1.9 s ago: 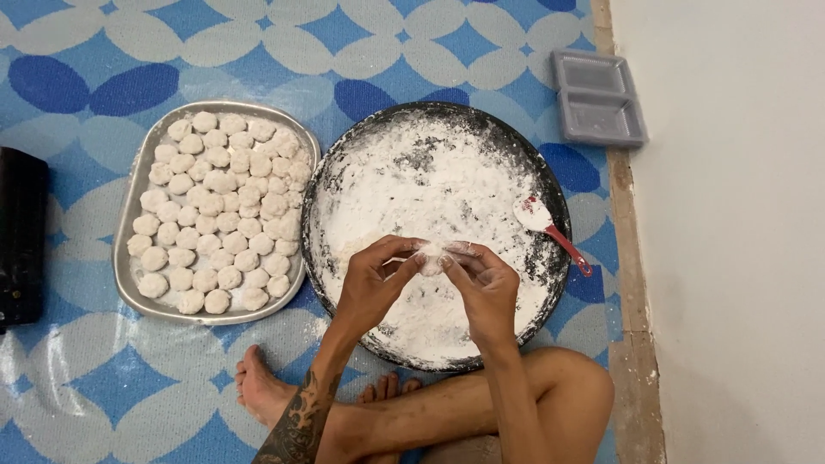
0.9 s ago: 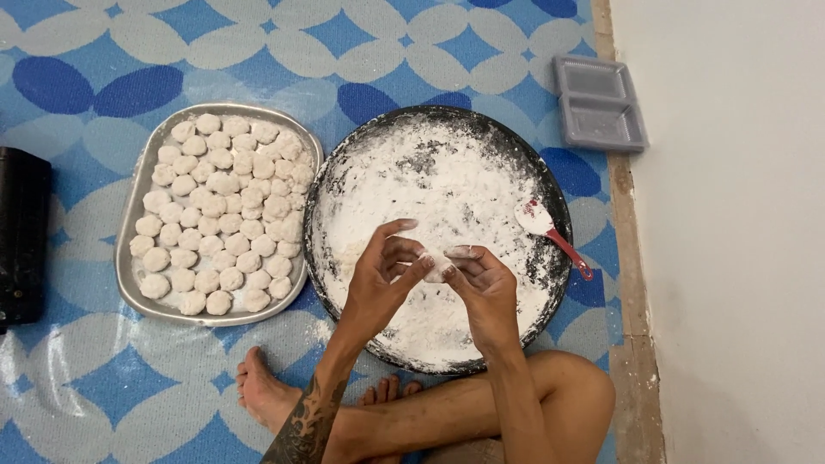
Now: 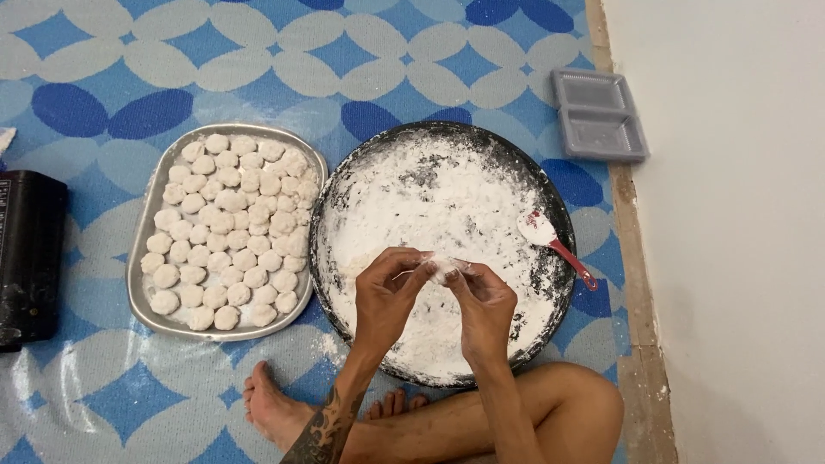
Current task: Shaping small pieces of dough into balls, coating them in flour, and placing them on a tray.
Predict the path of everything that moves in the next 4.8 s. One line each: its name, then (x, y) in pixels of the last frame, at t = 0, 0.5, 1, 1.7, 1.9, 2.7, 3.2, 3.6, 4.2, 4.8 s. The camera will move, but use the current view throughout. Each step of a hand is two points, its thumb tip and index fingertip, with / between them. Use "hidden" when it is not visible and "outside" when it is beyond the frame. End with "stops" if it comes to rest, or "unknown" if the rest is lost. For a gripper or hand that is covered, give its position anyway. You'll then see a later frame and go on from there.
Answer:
small floured dough ball: (441, 268) (438, 266) (468, 274) (462, 261) (438, 281) (449, 252) (449, 245) (434, 271) (441, 273) (443, 274)
left hand: (433, 265)/(430, 257) (431, 268)/(428, 255) (405, 264)/(397, 247) (392, 264)/(389, 246) (389, 263)/(390, 247) (389, 263)/(392, 248) (398, 266)/(400, 252) (425, 271)/(427, 258) (427, 277)/(430, 265) (431, 281)/(426, 251)
right hand: (446, 272)/(451, 266) (441, 283)/(450, 258) (460, 275)/(463, 259) (448, 266)/(452, 258) (432, 288)/(434, 276) (446, 251)/(448, 247) (436, 254)/(450, 245) (431, 288)/(447, 260) (446, 279)/(452, 273) (444, 282)/(447, 273)

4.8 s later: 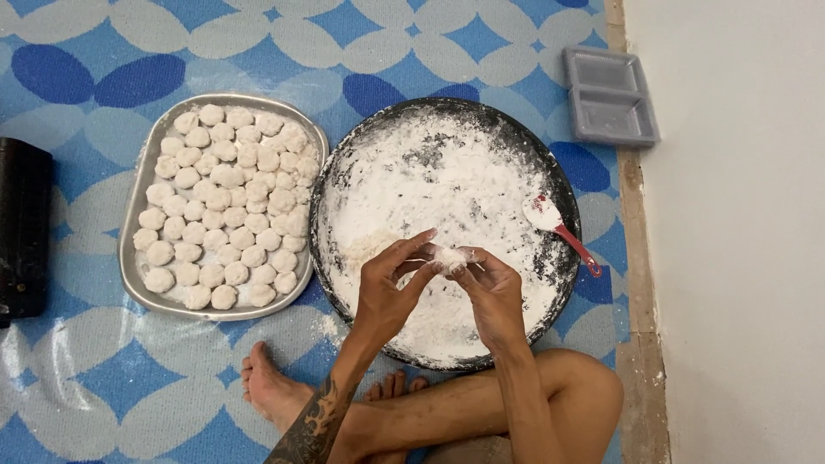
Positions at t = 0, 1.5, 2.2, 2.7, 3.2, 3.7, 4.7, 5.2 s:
left hand: (438, 266)/(434, 234) (440, 266)/(424, 243) (456, 275)/(445, 240) (444, 267)/(441, 248) (434, 260)/(427, 243) (426, 250)/(430, 247) (437, 261)/(435, 245) (429, 252)/(423, 230)
right hand: (450, 267)/(453, 257) (454, 270)/(456, 267) (466, 255)/(467, 258) (455, 254)/(454, 252) (443, 265)/(455, 247) (445, 264)/(443, 255) (456, 257)/(455, 251) (436, 268)/(448, 250)

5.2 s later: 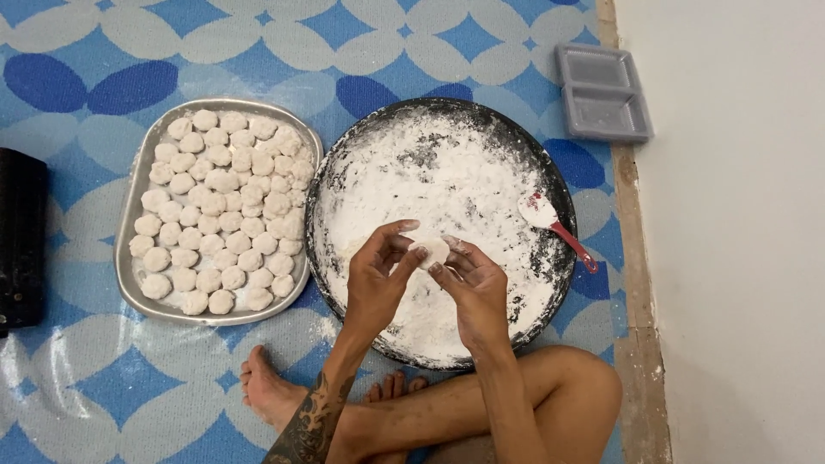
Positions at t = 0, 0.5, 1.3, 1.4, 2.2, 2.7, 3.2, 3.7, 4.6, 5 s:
left hand: (424, 251)/(417, 230) (430, 250)/(426, 239) (431, 253)/(431, 237) (427, 253)/(426, 241) (431, 254)/(428, 243) (429, 255)/(430, 239) (427, 257)/(423, 237) (425, 257)/(422, 227) (429, 259)/(423, 244) (423, 251)/(420, 238)
right hand: (431, 268)/(443, 249) (436, 263)/(444, 252) (450, 257)/(450, 256) (435, 259)/(443, 250) (449, 252)/(445, 254) (430, 262)/(433, 257) (441, 259)/(441, 253) (449, 257)/(460, 243) (446, 258)/(460, 243) (436, 258)/(445, 244)

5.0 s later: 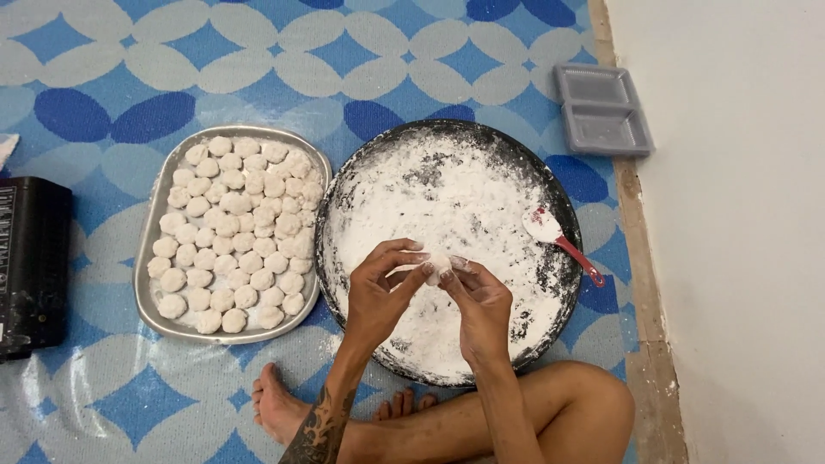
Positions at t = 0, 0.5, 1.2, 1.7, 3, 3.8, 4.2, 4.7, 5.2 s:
small floured dough ball: (438, 267) (444, 265) (434, 262) (440, 287) (438, 271) (432, 265) (437, 257) (422, 255) (306, 237)
left hand: (429, 268)/(426, 255) (436, 274)/(433, 254) (428, 267)/(427, 246) (403, 256)/(407, 244) (437, 280)/(431, 258) (425, 263)/(428, 248) (436, 274)/(425, 246) (411, 261)/(409, 244) (302, 245)/(294, 233)
right hand: (442, 274)/(451, 260) (447, 275)/(460, 259) (440, 278)/(450, 262) (440, 289)/(444, 282) (442, 272)/(442, 266) (435, 264)/(436, 260) (445, 257)/(443, 253) (420, 256)/(424, 250) (314, 237)/(320, 230)

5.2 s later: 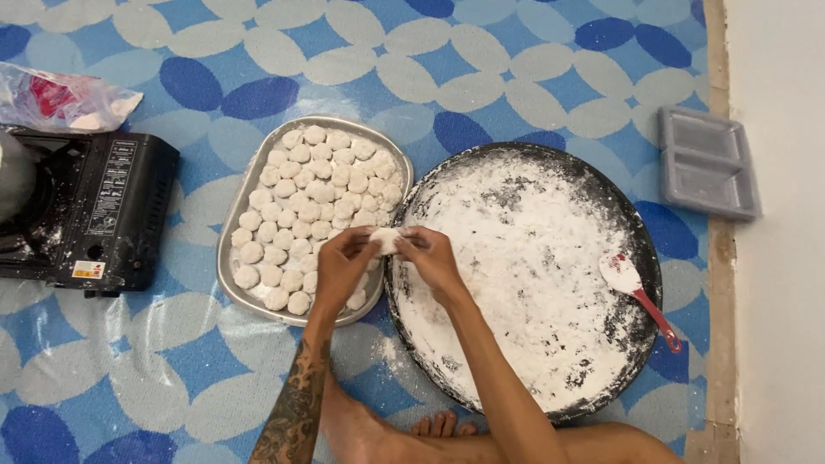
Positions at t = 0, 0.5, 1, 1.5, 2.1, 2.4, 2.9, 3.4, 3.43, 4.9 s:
small floured dough ball: (385, 240) (288, 195) stops
large lump of dough: (443, 292) (443, 292) (443, 292) (453, 303) (469, 269) (475, 282) (469, 290) (472, 293) (472, 293) (464, 288)
left hand: (384, 248)/(376, 234) (265, 210)/(255, 197) (398, 254)/(401, 235) (433, 319)/(451, 276) (450, 304)/(454, 251) (461, 284)/(469, 250) (454, 307)/(463, 269) (458, 309)/(468, 272) (456, 307)/(466, 274) (447, 293)/(447, 276)
right hand: (393, 241)/(397, 234) (304, 208)/(309, 192) (426, 241)/(427, 228) (457, 325)/(454, 289) (470, 276)/(469, 262) (481, 280)/(478, 276) (478, 307)/(473, 276) (477, 308)/(477, 278) (475, 309)/(475, 278) (466, 307)/(462, 277)

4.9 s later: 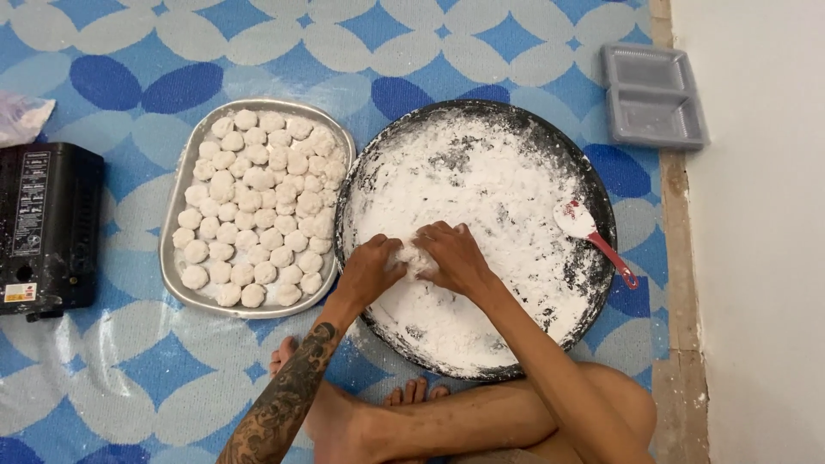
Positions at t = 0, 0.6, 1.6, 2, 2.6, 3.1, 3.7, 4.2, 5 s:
large lump of dough: (414, 258) (409, 261) (408, 261) (414, 265) (411, 240) (433, 247) (465, 232) (456, 273) (462, 266)
left hand: (402, 266)/(400, 248) (388, 264)/(386, 251) (389, 263)/(399, 238) (396, 260)/(395, 250) (383, 252)/(388, 218) (391, 236)/(387, 202) (420, 272)/(428, 251) (434, 268)/(443, 241) (466, 296)/(459, 251)
right hand: (422, 277)/(415, 246) (424, 273)/(420, 251) (414, 282)/(402, 236) (414, 304)/(408, 245) (422, 249)/(432, 227) (435, 247)/(443, 232) (466, 233)/(463, 214) (470, 270)/(474, 246) (456, 274)/(463, 266)

